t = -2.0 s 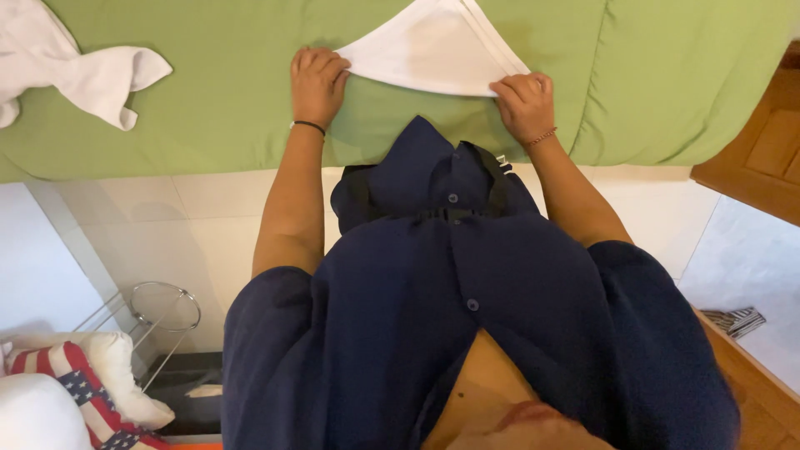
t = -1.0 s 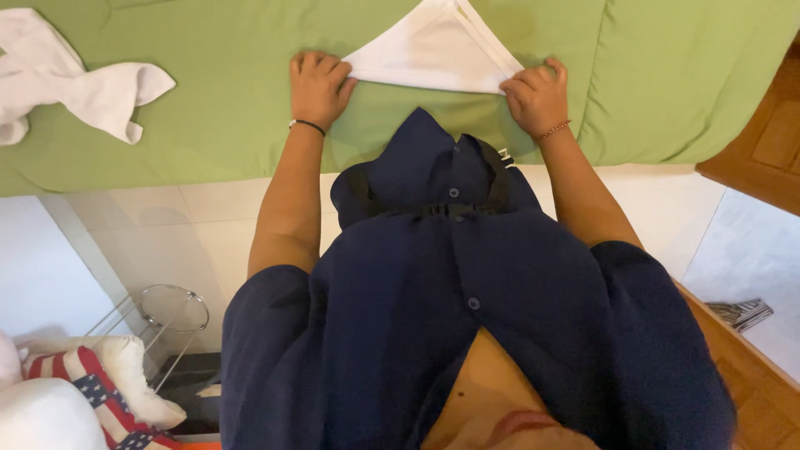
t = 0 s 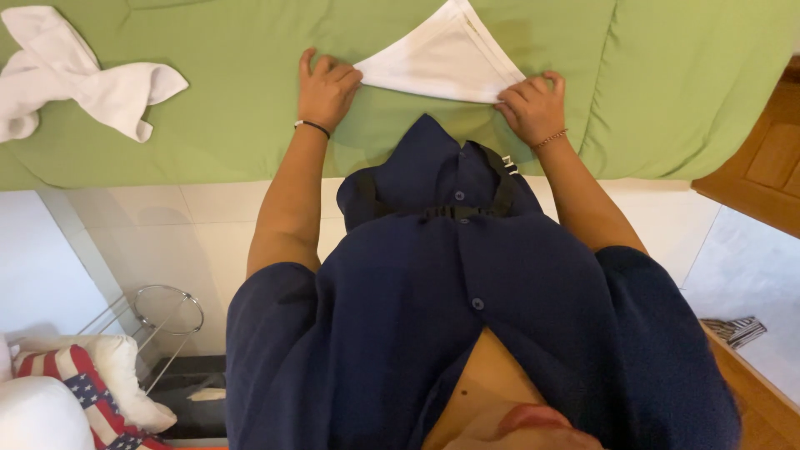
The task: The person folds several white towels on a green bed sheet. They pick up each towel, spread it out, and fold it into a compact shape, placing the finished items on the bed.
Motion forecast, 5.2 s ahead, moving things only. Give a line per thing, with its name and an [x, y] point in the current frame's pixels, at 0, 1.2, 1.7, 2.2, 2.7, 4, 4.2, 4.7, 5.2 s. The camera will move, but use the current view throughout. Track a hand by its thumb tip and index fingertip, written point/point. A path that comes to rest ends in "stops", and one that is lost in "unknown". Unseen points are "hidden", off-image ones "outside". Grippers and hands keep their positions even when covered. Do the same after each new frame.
white hand towel: [444, 60] [446, 57] [448, 56] [446, 54] [449, 55] [438, 44] [442, 40] [434, 27] [437, 13]
left hand: [356, 83]/[357, 77] [367, 74]/[365, 73] [373, 74]/[377, 72] [377, 68]/[377, 61] [380, 68]/[385, 60] [402, 48]/[403, 31] [413, 52]/[429, 26] [415, 35]/outside [420, 10]/[421, 9]
right hand: [497, 103]/[504, 97] [496, 87]/[501, 85] [500, 80]/[494, 80] [489, 77]/[494, 74] [498, 73]/[491, 69] [478, 52]/[478, 47] [476, 42]/[480, 41] [474, 46]/[475, 37] [491, 48]/[493, 33]

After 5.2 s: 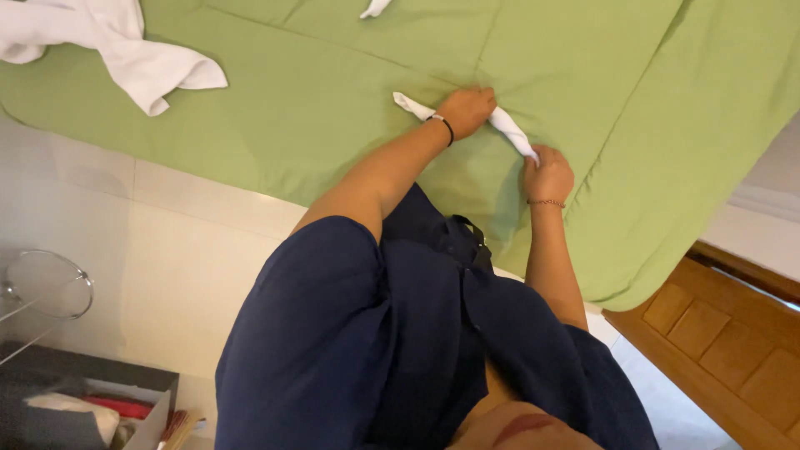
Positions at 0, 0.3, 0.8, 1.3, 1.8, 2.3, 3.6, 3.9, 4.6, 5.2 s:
white hand towel: [496, 117] [476, 104] outside outside outside outside outside outside [415, 1] [414, 4]
rolled white hand towel: [376, 8] [376, 8] [376, 8] [376, 8] outside outside [536, 3] [531, 11] [528, 42] [522, 60]
left hand: [483, 110]/[483, 110] [465, 105]/[466, 96] outside outside outside [467, 4]/outside [470, 10]/outside unknown
right hand: [528, 157]/[533, 147] [497, 152]/[503, 146] [464, 39]/[473, 32] outside [481, 6]/outside [478, 15]/[489, 7] [471, 24]/[479, 24] [469, 18]/[473, 19] [481, 40]/[496, 28] [473, 36]/[476, 37]

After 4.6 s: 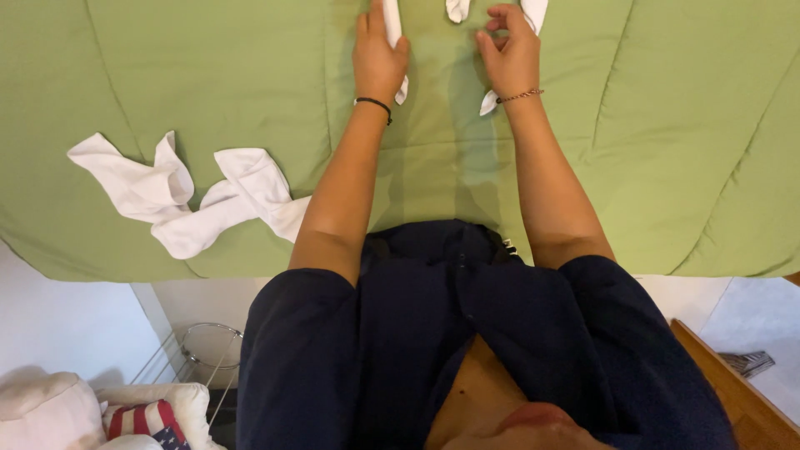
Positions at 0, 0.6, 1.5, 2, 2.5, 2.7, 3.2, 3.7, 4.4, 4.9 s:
white hand towel: [392, 22] [395, 28] [393, 30] [395, 27] [412, 53] [410, 59] [431, 57] [434, 55] [441, 55] [432, 50]
rolled white hand towel: [535, 13] [534, 34] [530, 34] [527, 32] [518, 55] [515, 65] [519, 57] [517, 54] [518, 48] [518, 42]
left hand: [403, 40]/outside [461, 32]/[453, 20] [445, 21]/[436, 6] [444, 24]/[443, 16] [399, 80]/[392, 53] [386, 90]/[404, 59] [453, 89]/[455, 86] [460, 100]/[458, 95] [459, 104]/[465, 92] [455, 104]/[466, 84]
right hand: [479, 33]/[491, 13] [468, 32]/[472, 30] [456, 26]/[466, 28] [455, 19]/[466, 23] unknown

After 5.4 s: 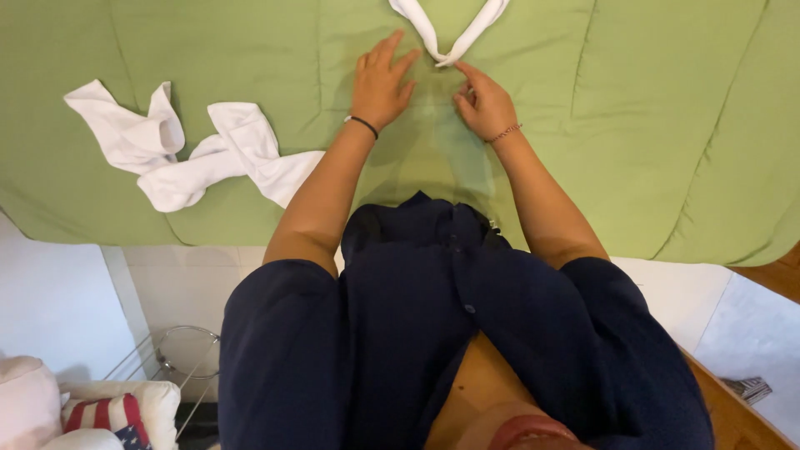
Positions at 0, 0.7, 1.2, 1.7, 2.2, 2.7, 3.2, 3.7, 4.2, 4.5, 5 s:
white hand towel with label: [262, 155] [282, 146] [308, 136] [443, 155] [451, 154] [473, 143] [501, 164] [621, 113] [559, 47] [561, 48] [613, 14]
left hand: [409, 86]/[415, 50] [271, 133]/[273, 125] [353, 109]/[353, 103] [515, 172]/[516, 148] [411, 137]/[426, 115] [392, 130]/[408, 114] [428, 139]/[433, 132] [514, 92]/[520, 86] [498, 110]/[480, 111] [493, 77]/[487, 75] [516, 55]/[517, 51]
right hand: [458, 101]/[458, 66] [469, 199]/[464, 187] [488, 179]/[483, 167] [514, 152]/[512, 141] [494, 136]/[498, 129] [553, 94]/[551, 92] [584, 134]/[584, 136] [730, 44]/[730, 45] [616, 86]/[642, 51] [633, 61]/[636, 34] [670, 63]/[665, 51]

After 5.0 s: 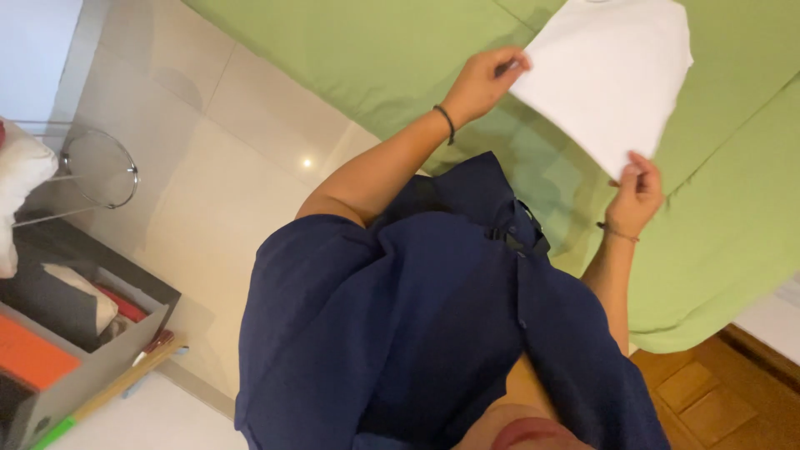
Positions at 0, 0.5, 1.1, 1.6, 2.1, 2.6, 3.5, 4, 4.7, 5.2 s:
white hand towel with label: [610, 77] [578, 87] [568, 87] [563, 154] [563, 154] [563, 154] [560, 160] [562, 133] [571, 137] [559, 144]
white hand towel: hidden hidden hidden outside [379, 23] outside outside hidden hidden hidden
white hand towel: outside outside outside outside outside outside [352, 26] stops
left hand: [523, 69]/[527, 66] [479, 124]/[491, 110] [388, 59]/[387, 52] outside outside outside [439, 129]/[436, 128] [469, 144]/[465, 141] [480, 153]/[473, 148] [464, 166]/[457, 164]
right hand: [633, 161]/[636, 150] [577, 175]/[590, 161] [580, 181]/[581, 180] [576, 225]/[583, 226] [547, 231]/[568, 236] [544, 226]/[564, 232] [557, 238]/[583, 222] [585, 218]/[584, 212] [598, 213]/[600, 206] [597, 161]/[602, 154]

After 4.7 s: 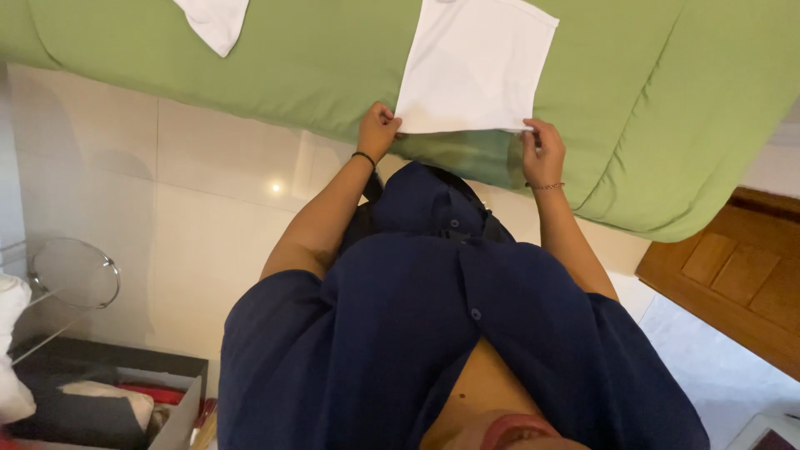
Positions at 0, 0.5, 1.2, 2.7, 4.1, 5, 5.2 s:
white hand towel with label: [475, 67] [466, 78] [446, 82] [453, 91] stops
left hand: [400, 118]/[392, 116] [390, 137]/[382, 136] [380, 144]/[372, 140] [365, 101]/[362, 93] [372, 102]/[369, 73] [384, 123]/[393, 110] [383, 118]/[388, 107]
right hand: [527, 131]/[525, 122] [504, 78]/[505, 70] [465, 49]/[465, 39] [529, 113]/[532, 105] [483, 147]/[507, 106] [490, 140]/[490, 129] [490, 135]/[492, 128]

